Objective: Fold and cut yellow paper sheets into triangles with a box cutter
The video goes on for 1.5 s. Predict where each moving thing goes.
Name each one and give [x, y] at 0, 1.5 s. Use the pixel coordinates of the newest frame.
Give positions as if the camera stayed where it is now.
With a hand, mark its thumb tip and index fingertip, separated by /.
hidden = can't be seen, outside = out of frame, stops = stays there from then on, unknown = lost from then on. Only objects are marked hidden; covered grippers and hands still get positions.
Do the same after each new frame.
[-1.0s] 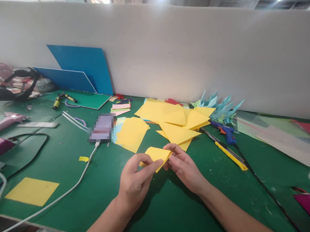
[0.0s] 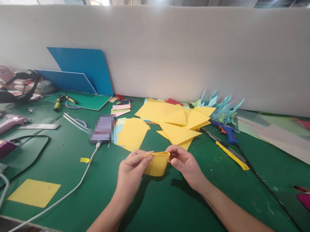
folded yellow paper: [156, 164] [165, 181]
left hand: [152, 156]/[154, 156] [160, 165]/[153, 174]
right hand: [169, 158]/[166, 155] [161, 162]/[163, 169]

